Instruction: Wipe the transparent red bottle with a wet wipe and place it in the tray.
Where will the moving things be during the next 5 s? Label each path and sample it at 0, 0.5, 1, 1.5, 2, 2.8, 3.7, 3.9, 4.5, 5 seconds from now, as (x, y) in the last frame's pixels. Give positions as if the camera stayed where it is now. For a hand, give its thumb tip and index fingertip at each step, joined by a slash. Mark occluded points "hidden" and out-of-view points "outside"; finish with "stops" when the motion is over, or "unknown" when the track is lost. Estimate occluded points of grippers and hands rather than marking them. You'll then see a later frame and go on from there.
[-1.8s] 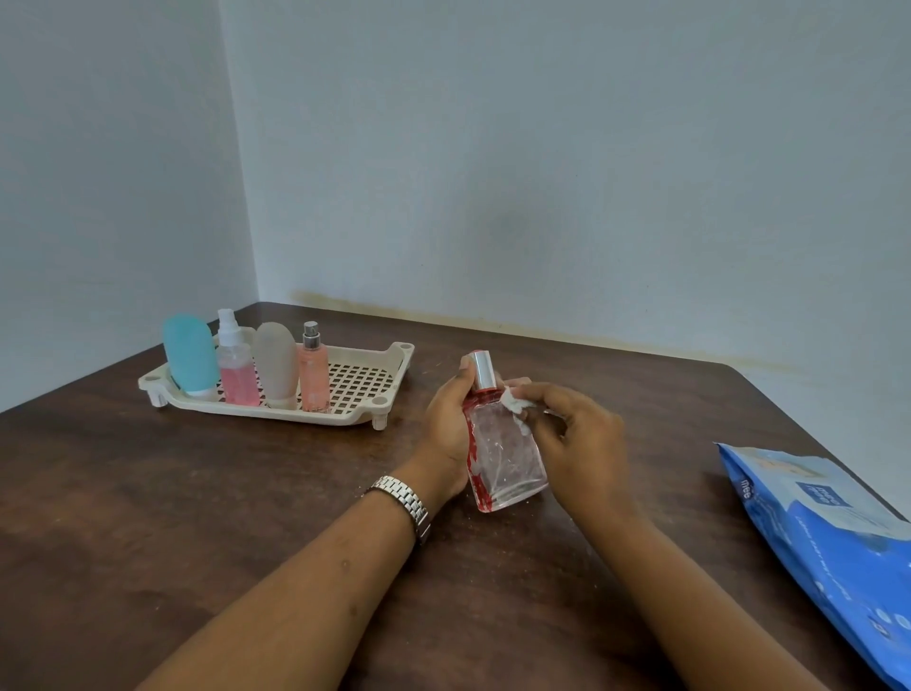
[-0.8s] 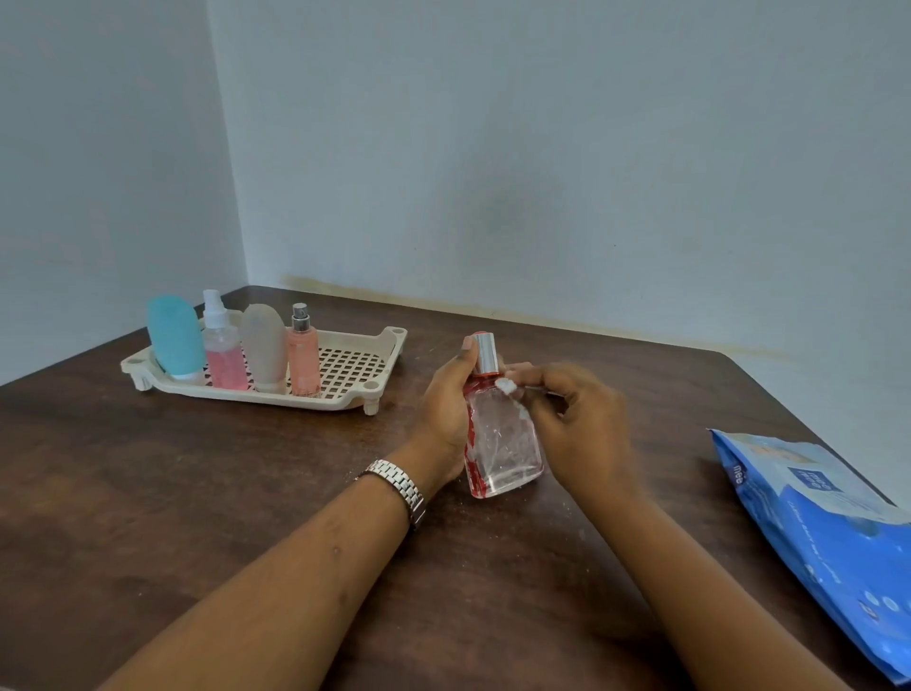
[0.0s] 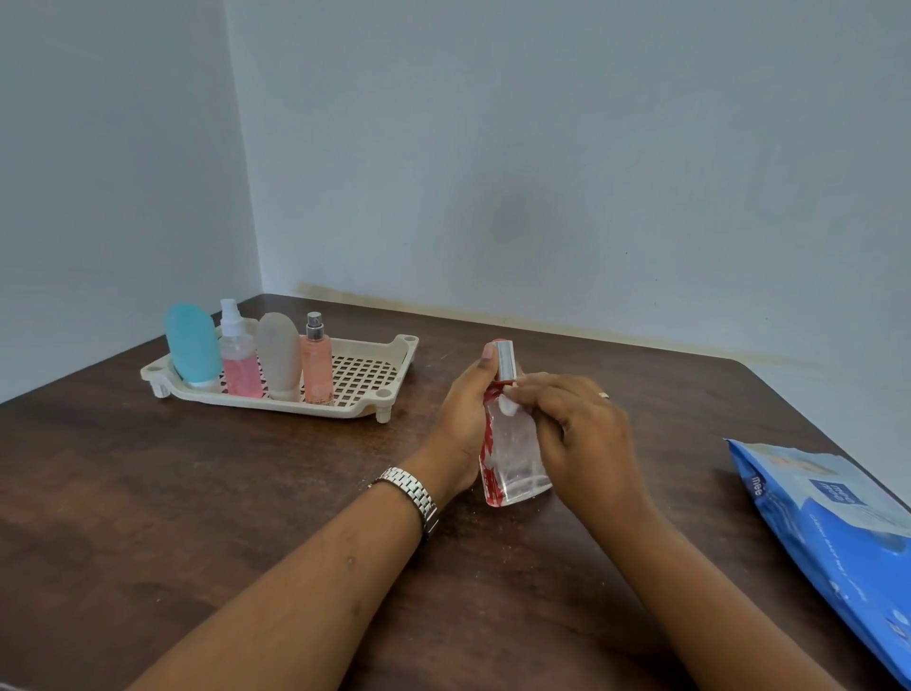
transparent red perfume bottle: (511, 437) (513, 434) (492, 432) (493, 439) (504, 435) (505, 435) (508, 435) (505, 434) (500, 431) (496, 430)
white wet wipe: (510, 403) (514, 389) (486, 385) (488, 413) (514, 412) (531, 420) (557, 445) (556, 458) (542, 450) (517, 432)
left hand: (497, 350)/(529, 378) (496, 351)/(530, 375) (469, 327)/(529, 378) (464, 335)/(528, 369) (472, 343)/(535, 384) (461, 348)/(529, 389) (463, 347)/(509, 378) (458, 347)/(513, 385) (450, 349)/(504, 386) (449, 349)/(485, 370)
right hand: (533, 401)/(511, 385) (533, 396)/(512, 380) (492, 403)/(475, 386) (484, 419)/(486, 398) (515, 415)/(502, 389) (526, 421)/(514, 400) (552, 450)/(543, 443) (547, 462)/(542, 456) (532, 450)/(524, 446) (510, 429)/(493, 419)

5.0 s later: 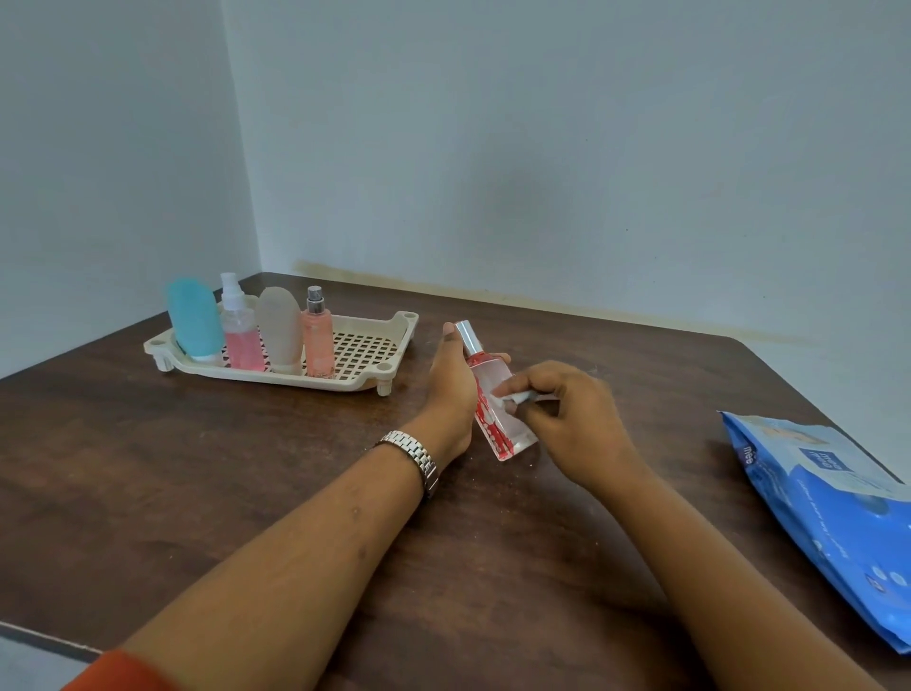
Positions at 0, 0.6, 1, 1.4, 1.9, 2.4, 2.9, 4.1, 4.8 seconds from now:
transparent red perfume bottle: (495, 402) (493, 400) (495, 400) (500, 401) (530, 416) (517, 411) (513, 408) (512, 381) (510, 403)
white wet wipe: (515, 402) (527, 433) (546, 429) (553, 430) (527, 367) (565, 420) (552, 412) (551, 385) (565, 375)
left hand: (449, 322)/(484, 344) (447, 323)/(486, 355) (444, 325)/(495, 362) (448, 324)/(495, 356) (490, 318)/(525, 347) (468, 324)/(524, 363) (462, 324)/(518, 361) (490, 299)/(504, 316) (518, 332)/(520, 342)
right hand: (508, 400)/(492, 389) (510, 439)/(492, 442) (534, 427)/(523, 429) (547, 422)/(535, 423) (522, 371)/(513, 353) (557, 421)/(549, 413) (535, 411)/(533, 403) (518, 403)/(532, 349) (552, 380)/(566, 366)

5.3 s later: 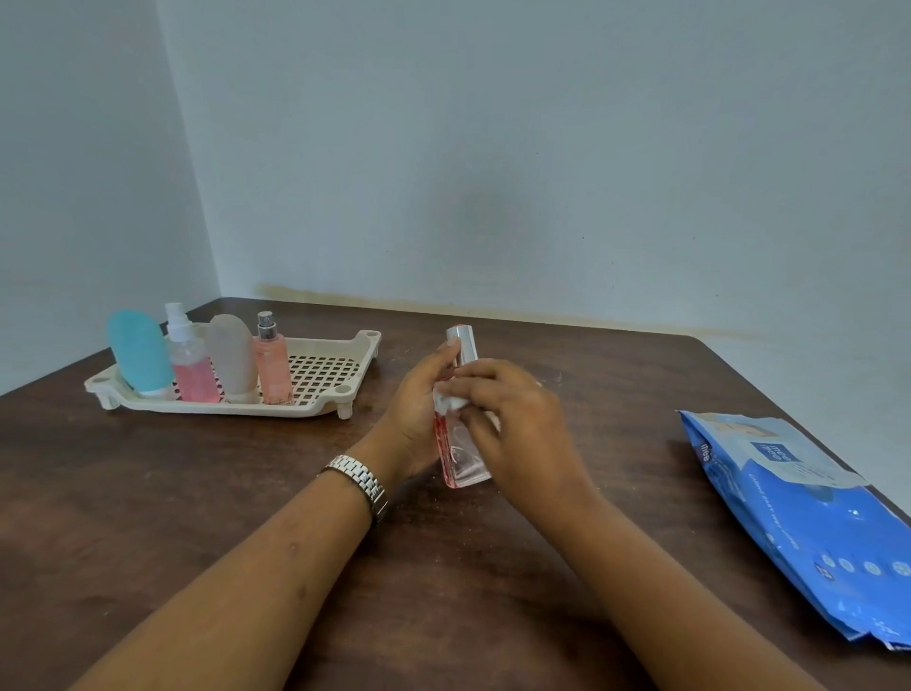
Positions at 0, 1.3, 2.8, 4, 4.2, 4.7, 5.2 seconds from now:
white wet wipe: (448, 399) (504, 379) (508, 439) (448, 439) (478, 421) (486, 442) (480, 442)
left hand: (468, 339)/(500, 378) (459, 344)/(485, 358) (437, 344)/(484, 371) (434, 346)/(481, 381) stops
right hand: (464, 400)/(442, 378) (493, 378)/(486, 363) (502, 445)/(500, 437) (457, 433)/(434, 429) (474, 425)/(462, 418) (480, 444)/(467, 437) (476, 443)/(460, 435)

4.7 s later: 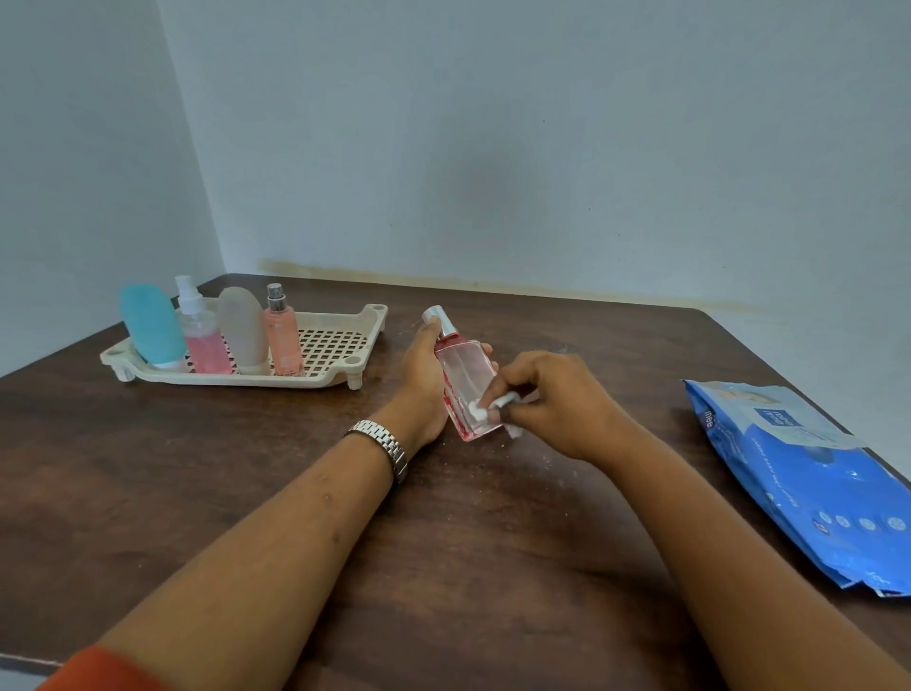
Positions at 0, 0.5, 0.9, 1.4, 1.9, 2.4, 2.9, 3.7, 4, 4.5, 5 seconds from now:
transparent red perfume bottle: (467, 383) (467, 382) (465, 381) (477, 392) (424, 347) (438, 347) (414, 341) (415, 334) (428, 341) (420, 328) (466, 349)
white wet wipe: (494, 409) (489, 409) (462, 415) (467, 351) (452, 386) (507, 358) (454, 394) (454, 381) (475, 362) (436, 384) (517, 338)
left hand: (437, 317)/(491, 355) (440, 317)/(490, 353) (441, 313)/(489, 352) (466, 313)/(498, 337) (377, 284)/(438, 308) (378, 301)/(416, 307) (349, 300)/(378, 307) (344, 292)/(406, 290) (359, 289)/(425, 294) (341, 283)/(413, 284) (400, 269)/(478, 297)
right hand: (489, 411)/(476, 404) (484, 410)/(469, 403) (469, 406)/(446, 399) (481, 358)/(465, 334) (459, 382)/(441, 374) (502, 356)/(506, 344) (449, 385)/(458, 380) (455, 376)/(453, 367) (471, 355)/(471, 343) (434, 382)/(431, 374) (519, 340)/(506, 339)

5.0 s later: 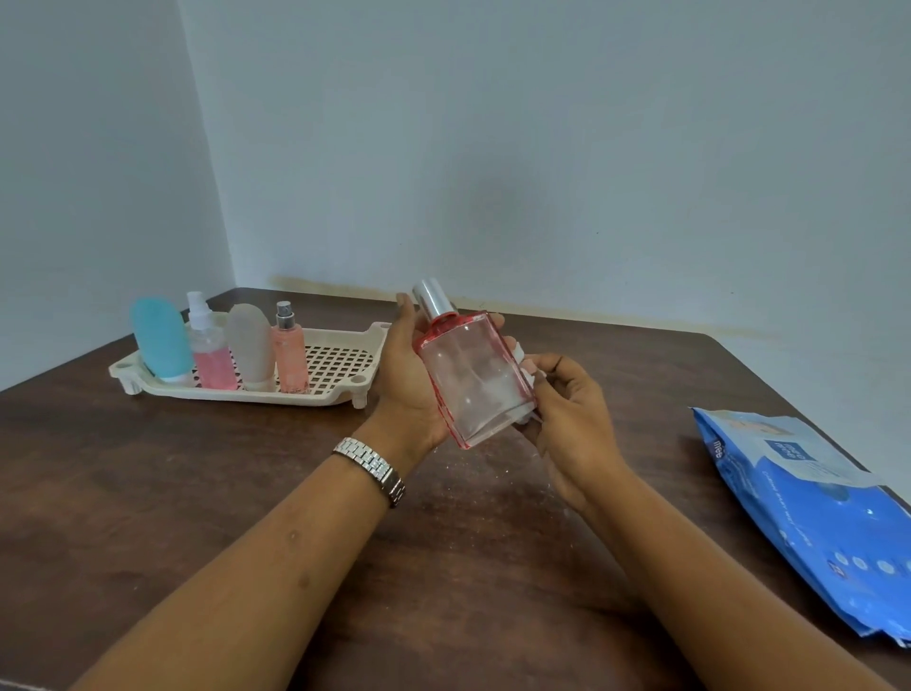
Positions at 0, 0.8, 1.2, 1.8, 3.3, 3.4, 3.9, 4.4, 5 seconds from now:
transparent red perfume bottle: (473, 373) (483, 387) (497, 410) (507, 415) (485, 408) (479, 403) (458, 364) (487, 361) (498, 355)
white wet wipe: (524, 363) (536, 382) (538, 361) (541, 362) (533, 372) (524, 368) (511, 372) (538, 340) (559, 333)
left hand: (409, 292)/(485, 322) (459, 315)/(516, 332) (498, 328)/(501, 336) (507, 338)/(507, 330) (524, 338)/(512, 363) (502, 324)/(503, 354) (400, 311)/(425, 328) (442, 327)/(454, 341) (456, 312)/(468, 325)
right hand: (526, 365)/(513, 364) (523, 366)/(526, 355) (529, 347)/(518, 332) (543, 357)/(539, 341) (522, 374)/(516, 371) (515, 377)/(518, 373) (499, 379)/(507, 374) (544, 354)/(545, 312) (561, 344)/(555, 320)

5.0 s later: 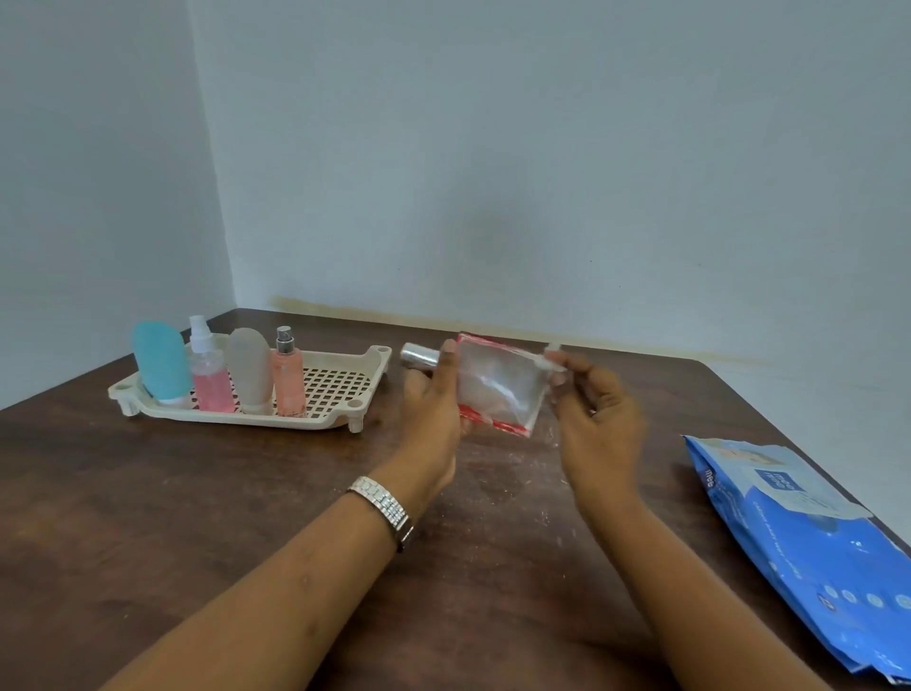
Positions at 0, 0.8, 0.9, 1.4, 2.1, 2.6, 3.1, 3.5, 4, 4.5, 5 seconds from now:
transparent red perfume bottle: (492, 382) (515, 440) (523, 440) (512, 430) (519, 419) (523, 428) (545, 434) (532, 432) (497, 403) (481, 379) (518, 408)
white wet wipe: (552, 362) (548, 367) (571, 358) (519, 378) (484, 421) (504, 398) (553, 401) (540, 400) (546, 403) (537, 396) (554, 377)
left hand: (452, 340)/(464, 352) (553, 424)/(502, 335) (559, 448)/(488, 329) (524, 435)/(522, 425) (499, 447)/(519, 415) (512, 471)/(516, 395) (539, 437)/(532, 387) (535, 443)/(524, 394) (491, 387)/(483, 378) (453, 345)/(469, 357) (480, 356)/(495, 363)
right hand: (553, 372)/(548, 349) (555, 357)/(557, 350) (580, 342)/(580, 338) (525, 407)/(504, 404) (492, 444)/(471, 444) (518, 401)/(513, 391) (551, 399)/(545, 388) (541, 398)/(530, 383) (538, 400)/(530, 388) (535, 398)/(535, 386) (552, 379)/(549, 362)

